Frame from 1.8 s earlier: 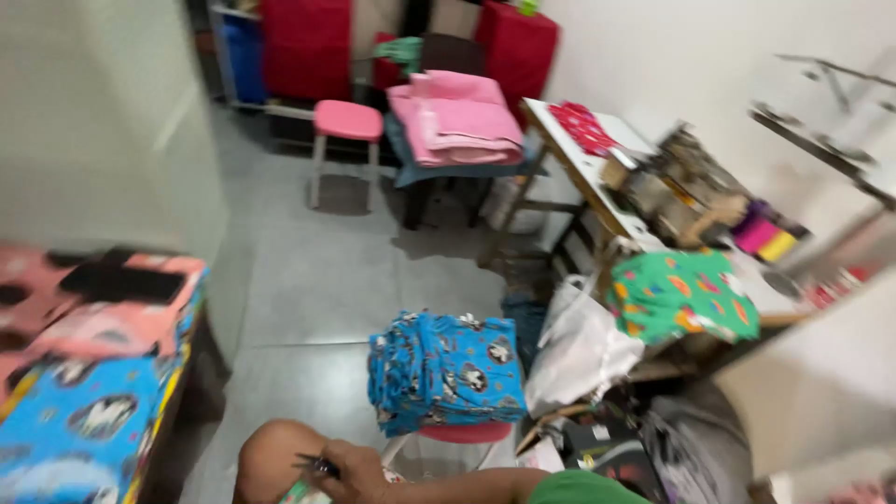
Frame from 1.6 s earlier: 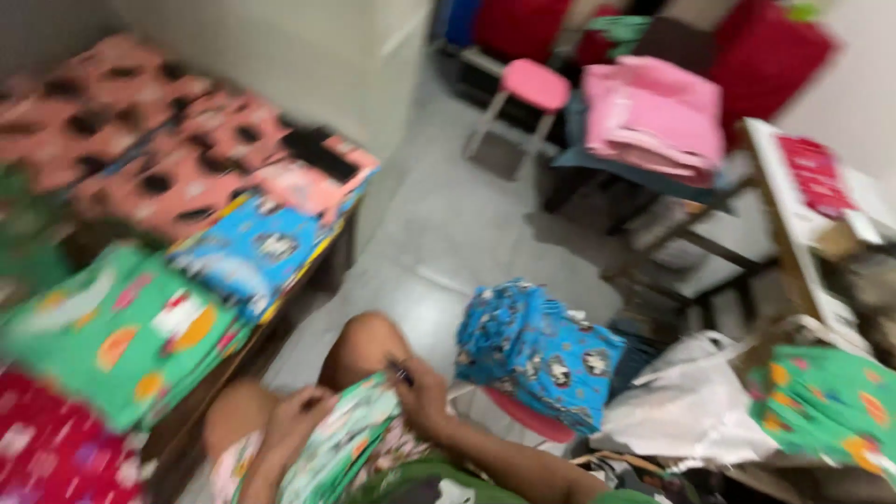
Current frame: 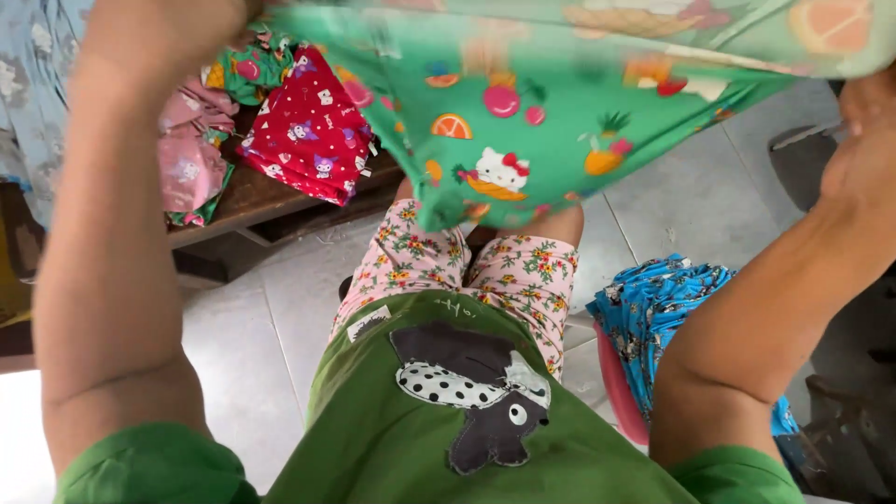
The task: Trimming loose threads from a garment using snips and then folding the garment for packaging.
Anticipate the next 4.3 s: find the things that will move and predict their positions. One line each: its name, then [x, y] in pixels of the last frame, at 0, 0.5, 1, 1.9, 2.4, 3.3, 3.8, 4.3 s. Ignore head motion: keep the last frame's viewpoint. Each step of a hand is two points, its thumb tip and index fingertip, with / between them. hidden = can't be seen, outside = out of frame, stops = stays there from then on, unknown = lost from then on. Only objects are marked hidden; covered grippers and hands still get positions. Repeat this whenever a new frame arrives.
green cartoon-print garment: [539, 105] [559, 62] [488, 262] [402, 236] [417, 233] [401, 231] stops
dark blue thread snips: hidden hidden [612, 154] [445, 234] [407, 240] [429, 221] [426, 228] [434, 222]
left hand: [278, 35]/[273, 24] [412, 123]/[438, 103] [438, 213]/[482, 194] [335, 267]/[332, 265] [376, 298]/[373, 291] [371, 242]/[374, 243] [376, 238]/[380, 230] [381, 238]/[383, 228]
right hand: [865, 79]/[864, 76] [895, 61]/[824, 84] [585, 157]/[584, 155] [425, 252]/[432, 242] [391, 257]/[413, 260] [405, 243]/[417, 233] [391, 242]/[398, 219] [406, 235]/[411, 237]

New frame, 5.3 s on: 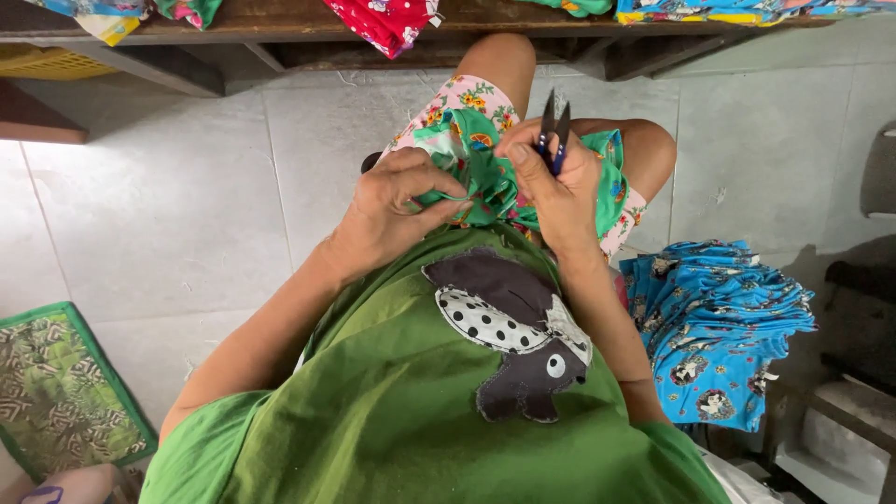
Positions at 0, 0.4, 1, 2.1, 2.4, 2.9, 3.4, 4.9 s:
green cartoon-print garment: [493, 175] [500, 186] [497, 166] [500, 150] [483, 159] [492, 147] [502, 158] [465, 156]
dark blue thread snips: [553, 134] [436, 61] [558, 55] [632, 97] [564, 152] [524, 177] [646, 121] [521, 165]
left hand: [465, 204]/[468, 189] [459, 228]/[462, 228] [434, 223]/[439, 227] [408, 162]/[408, 165] [399, 153]/[390, 147] [438, 148]/[418, 142] [429, 166]/[424, 138] [441, 179]/[451, 179]
right hand: [511, 141]/[505, 147] [412, 72]/[407, 91] [519, 76]/[532, 76] [586, 116]/[593, 110] [534, 166]/[535, 158] [477, 185]/[496, 153] [584, 117]/[610, 103] [457, 171]/[469, 144]

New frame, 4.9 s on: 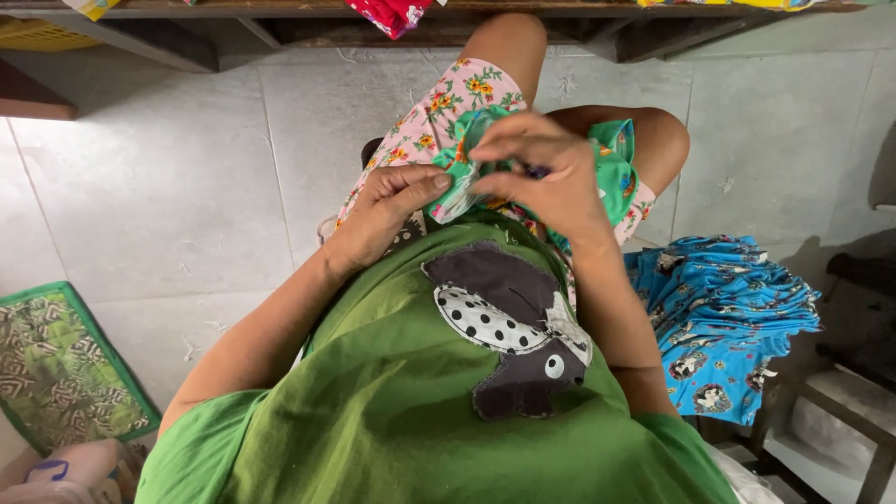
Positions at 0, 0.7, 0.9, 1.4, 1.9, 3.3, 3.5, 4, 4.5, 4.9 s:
green cartoon-print garment: [473, 157] [584, 177] [480, 177] [495, 161] [531, 155] [509, 152] [491, 144] [511, 151] [482, 138] [495, 139]
dark blue thread snips: [533, 171] [441, 104] [481, 90] [544, 154] [524, 185] [573, 149] [528, 165] [692, 86] [518, 145] [552, 121]
left hand: [447, 182]/[458, 181] [457, 186]/[467, 188] [438, 176]/[444, 176] [470, 185]/[477, 178] [470, 181]/[477, 171] [411, 140]/[410, 107] [390, 143]/[406, 115] [412, 131]/[403, 160] [451, 129]/[452, 128] [425, 92]/[428, 129]
right hand: [465, 176]/[478, 147] [410, 118]/[411, 76] [459, 109]/[448, 111] [493, 160]/[499, 165] [508, 197]/[517, 204] [538, 159]/[550, 146] [516, 180]/[516, 147] [624, 95]/[634, 87] [479, 151]/[490, 147] [523, 131]/[528, 127]

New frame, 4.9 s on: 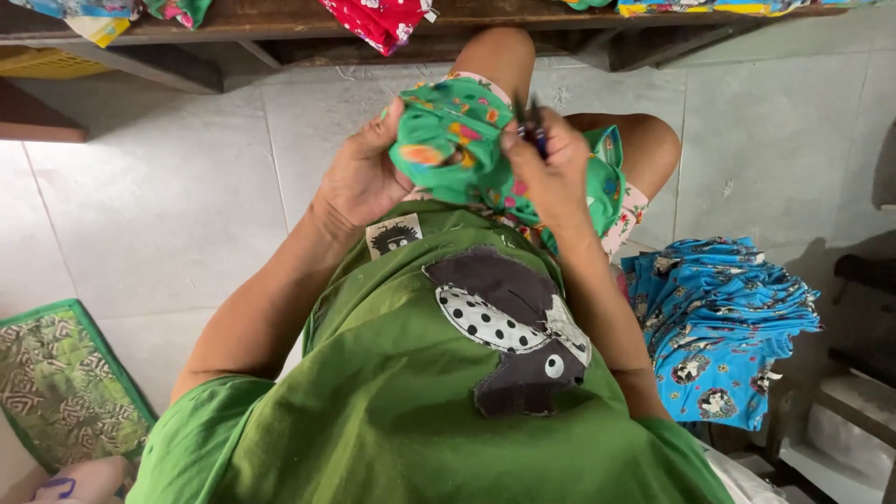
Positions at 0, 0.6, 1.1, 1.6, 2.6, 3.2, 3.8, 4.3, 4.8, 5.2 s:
green cartoon-print garment: [476, 147] [483, 156] [485, 156] [461, 147] [432, 140] [448, 132] [447, 141] [431, 152] [409, 159] [421, 105]
dark blue thread snips: [531, 129] [530, 150] [561, 115] [504, 140] [480, 143] [479, 169] [473, 140] [446, 137] [365, 91] [367, 125]
left hand: [405, 105]/[410, 139] [440, 143]/[474, 141] [434, 140]/[431, 113] [450, 157]/[429, 144] [432, 209]/[428, 197] [437, 174]/[444, 177] [411, 155]/[414, 154] [392, 162]/[393, 162] [307, 137]/[315, 142] [331, 129]/[334, 125]
right hand: [503, 139]/[509, 136] [479, 167]/[500, 154] [528, 138]/[534, 126] [454, 175]/[472, 138] [437, 157]/[463, 161] [432, 172]/[439, 157] [469, 149]/[458, 160] [398, 146]/[409, 148] [363, 99]/[365, 114] [371, 141]/[381, 155]

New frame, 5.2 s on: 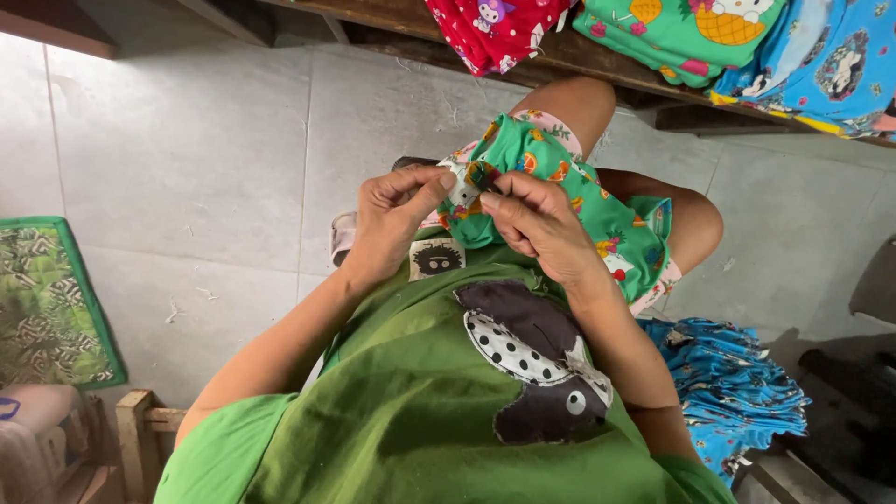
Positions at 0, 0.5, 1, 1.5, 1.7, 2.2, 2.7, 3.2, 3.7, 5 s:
green cartoon-print garment: [553, 182] [570, 192] [531, 212] [529, 215] [528, 225] [530, 223] [535, 214] [516, 230] [578, 213] [555, 194]
dark blue thread snips: [486, 181] [485, 185] [525, 138] [541, 111] [508, 159] [527, 153] [561, 115] [507, 154] [493, 196] [577, 207]
left hand: [455, 179]/[457, 174] [467, 187]/[470, 181] [457, 182]/[457, 176] [442, 188]/[444, 189] [433, 172]/[436, 175] [431, 175]/[431, 178] [422, 183]/[423, 188] [433, 196]/[430, 193] [450, 192]/[461, 185] [514, 217]/[519, 218]
right hand: [487, 198]/[490, 211] [488, 196]/[492, 212] [511, 138]/[505, 151] [495, 118]/[505, 110] [459, 184]/[472, 150] [487, 150]/[487, 148] [511, 109]/[520, 93] [464, 172]/[472, 163] [449, 214]/[469, 190] [520, 213]/[533, 200]

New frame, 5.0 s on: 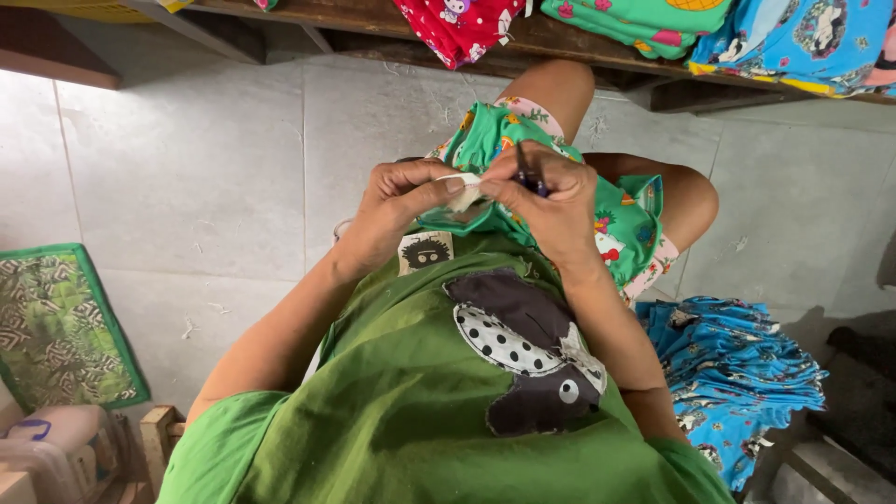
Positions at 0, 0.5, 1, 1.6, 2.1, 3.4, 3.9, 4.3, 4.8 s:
green cartoon-print garment: [504, 161] [507, 180] [538, 163] [536, 159] [472, 182] [504, 143] [481, 189] [502, 146] [506, 142]
dark blue thread snips: [529, 174] [554, 141] [499, 189] [490, 180] hidden [477, 170] [468, 110] [458, 168] [449, 170]
left hand: [464, 187]/[471, 188] [447, 170]/[452, 172] [465, 176]/[466, 174] [462, 179]/[463, 174] [410, 158]/[417, 160] [424, 164]/[427, 164] [407, 160]/[415, 165] [429, 158]/[432, 157] [439, 161]/[438, 161]
right hand: [474, 184]/[485, 170] [547, 156]/[515, 153] [499, 201]/[501, 211] [489, 189]/[491, 207] [466, 154]/[473, 175] [447, 165]/[452, 167] [458, 126]/[460, 128] [457, 184]/[471, 198] [451, 173]/[465, 194]

